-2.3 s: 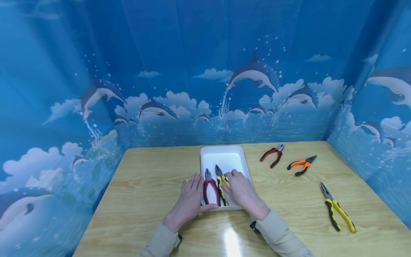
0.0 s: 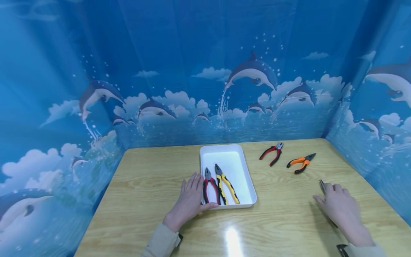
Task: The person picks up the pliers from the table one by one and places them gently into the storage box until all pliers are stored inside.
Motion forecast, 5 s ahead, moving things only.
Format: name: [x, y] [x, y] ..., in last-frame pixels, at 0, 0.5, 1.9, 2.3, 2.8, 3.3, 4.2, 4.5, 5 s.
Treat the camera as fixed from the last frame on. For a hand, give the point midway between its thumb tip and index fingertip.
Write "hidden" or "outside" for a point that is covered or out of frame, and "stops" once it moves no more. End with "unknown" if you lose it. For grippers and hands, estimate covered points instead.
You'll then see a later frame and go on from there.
yellow and black long-nose pliers: [323, 188] [333, 203] [314, 200] [308, 198] [301, 196] [296, 194] [283, 190] [280, 188] [275, 185]
right hand: [321, 193] [332, 214] [315, 208] [308, 205] [302, 201] [296, 199] [285, 194] [282, 192] [276, 190]

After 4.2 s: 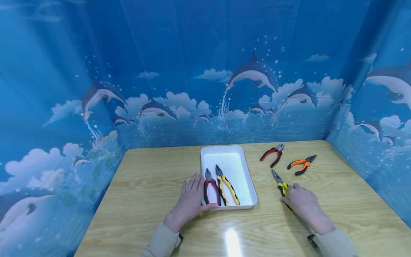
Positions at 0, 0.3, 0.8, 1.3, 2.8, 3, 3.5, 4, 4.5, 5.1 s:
yellow and black long-nose pliers: [284, 190] [281, 188] [276, 186] [273, 184] [271, 173] [268, 172] [253, 173] [241, 178] [236, 181] [236, 184]
right hand: [286, 195] [283, 193] [277, 192] [274, 191] [272, 178] [268, 177] [254, 177] [242, 183] [238, 189] [237, 191]

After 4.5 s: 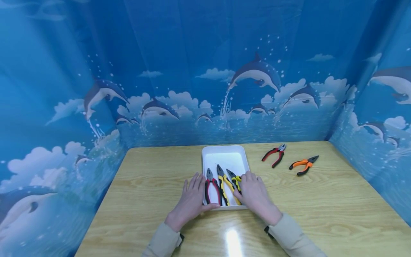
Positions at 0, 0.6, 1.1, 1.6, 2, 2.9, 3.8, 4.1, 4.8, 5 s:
right hand: [239, 189] [239, 191] [239, 193] [238, 183] [239, 179] [262, 150] [272, 153] [275, 153] [273, 155] [270, 157]

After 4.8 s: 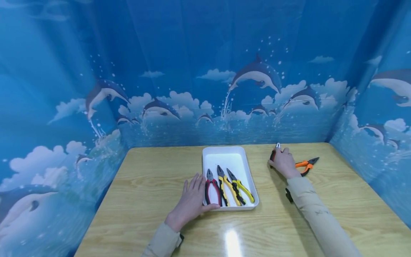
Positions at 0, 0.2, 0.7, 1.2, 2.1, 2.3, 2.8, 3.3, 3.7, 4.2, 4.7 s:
red and black diagonal cutting pliers: [276, 153] [275, 154] [273, 157] [271, 159] [266, 165] [265, 166] [263, 170] [263, 170] [262, 170] [264, 170] [267, 162]
right hand: [274, 156] [271, 158] [268, 161] [266, 164] [261, 172] [261, 174] [261, 180] [265, 180] [264, 181] [267, 177] [267, 170]

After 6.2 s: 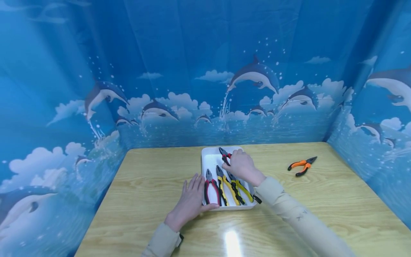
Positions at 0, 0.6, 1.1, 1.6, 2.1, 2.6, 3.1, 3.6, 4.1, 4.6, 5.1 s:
red and black diagonal cutting pliers: [227, 157] [216, 163] [212, 165] [213, 164] [216, 166] stops
right hand: [230, 162] [218, 166] [215, 170] [213, 164] [217, 153] [238, 151] [262, 153] [282, 155] [291, 165] [298, 172] [305, 169]

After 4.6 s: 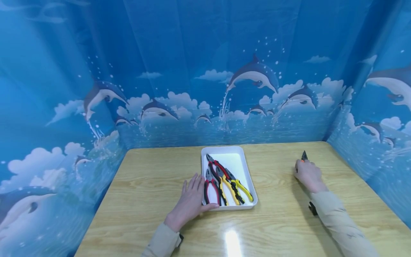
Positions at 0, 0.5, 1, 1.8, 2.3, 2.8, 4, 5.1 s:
orange and black pliers: [304, 161] [302, 164] [300, 165] [290, 167] [282, 169] [275, 170] [268, 173] [267, 167]
right hand: [297, 171] [305, 169] [302, 170] [292, 173] [285, 175] [277, 177] [270, 181] [267, 174]

